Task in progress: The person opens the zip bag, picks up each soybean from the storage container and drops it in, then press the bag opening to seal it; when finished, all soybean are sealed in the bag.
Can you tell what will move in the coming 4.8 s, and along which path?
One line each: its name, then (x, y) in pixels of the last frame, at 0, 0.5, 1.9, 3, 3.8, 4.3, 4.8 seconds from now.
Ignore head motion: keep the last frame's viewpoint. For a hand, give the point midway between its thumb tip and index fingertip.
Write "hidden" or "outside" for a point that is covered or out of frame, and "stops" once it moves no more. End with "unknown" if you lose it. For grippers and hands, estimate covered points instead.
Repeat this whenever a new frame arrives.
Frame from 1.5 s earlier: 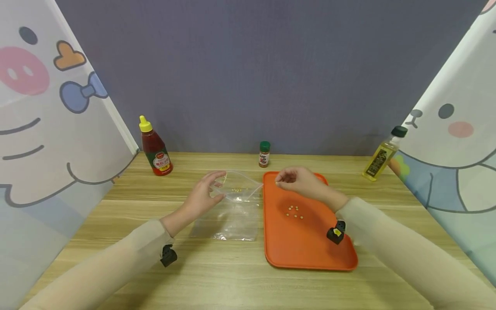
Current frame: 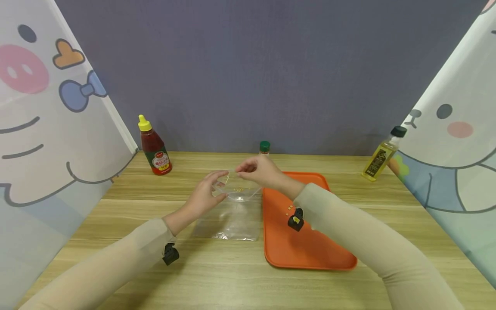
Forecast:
soybean: (301, 217) (301, 217) (301, 217) (301, 217) (301, 201) (288, 183) (263, 174)
right hand: (235, 175) (247, 173) (300, 209) (302, 222) (302, 206) (288, 187) (262, 177)

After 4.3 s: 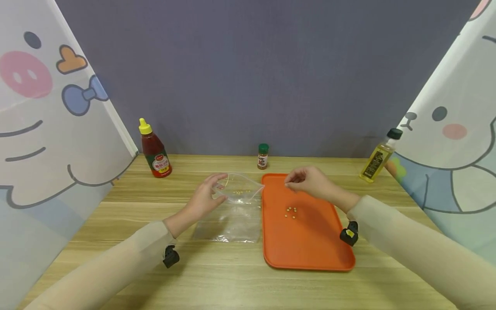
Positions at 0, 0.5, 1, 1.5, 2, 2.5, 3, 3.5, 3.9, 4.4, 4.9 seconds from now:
soybean: (286, 184) (261, 176) (241, 175) hidden hidden hidden hidden hidden hidden hidden hidden
right hand: (286, 188) (261, 178) (239, 177) (243, 176) (261, 179) (280, 190) (294, 204) (299, 213) stops

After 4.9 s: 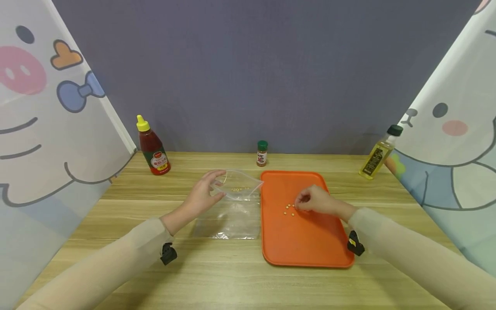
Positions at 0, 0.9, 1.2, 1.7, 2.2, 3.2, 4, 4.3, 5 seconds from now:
soybean: (295, 207) (271, 174) (254, 173) (240, 171) hidden hidden hidden hidden hidden
right hand: (298, 209) (271, 177) (253, 176) (239, 174) (259, 177) (295, 198) (295, 211) (296, 212) (295, 204)

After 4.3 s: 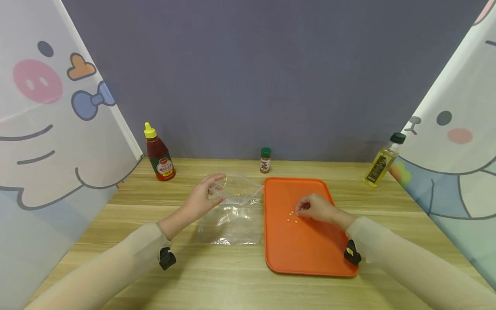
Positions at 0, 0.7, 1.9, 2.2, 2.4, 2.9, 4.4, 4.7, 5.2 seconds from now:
soybean: (296, 213) (296, 207) (247, 177) (239, 180) (237, 180) hidden hidden hidden hidden
right hand: (298, 218) (298, 210) (245, 179) (238, 182) (236, 183) (238, 181) (279, 193) (288, 200) (294, 213)

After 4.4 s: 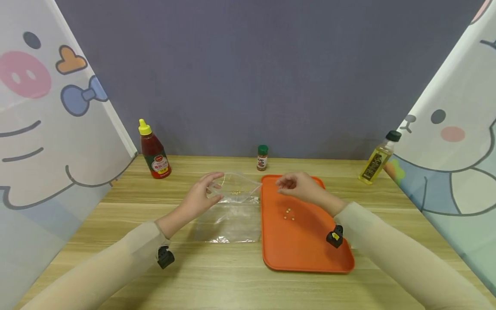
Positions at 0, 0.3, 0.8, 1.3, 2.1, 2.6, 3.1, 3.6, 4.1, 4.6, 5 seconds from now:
soybean: (289, 209) (289, 209) (289, 209) (289, 209) (289, 197) (273, 178) (250, 174) (238, 175) hidden hidden hidden
right hand: (277, 191) (286, 198) (291, 211) (290, 214) (290, 200) (272, 181) (248, 177) (237, 176) (237, 177) (247, 176) (260, 177)

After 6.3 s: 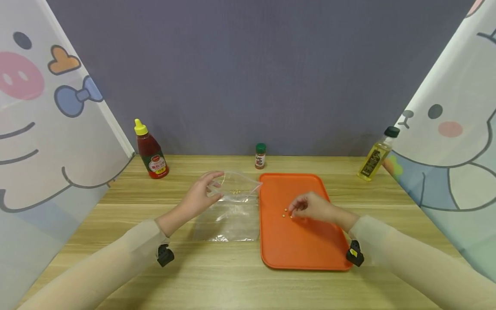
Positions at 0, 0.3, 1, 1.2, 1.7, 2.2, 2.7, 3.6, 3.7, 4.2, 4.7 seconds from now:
soybean: (291, 217) (291, 217) (292, 217) (292, 215) (287, 202) (272, 183) (251, 173) (236, 175) hidden hidden hidden
right hand: (292, 218) (292, 223) (292, 222) (293, 219) (287, 205) (271, 186) (249, 175) (235, 178) (236, 178) (242, 177) (257, 173)

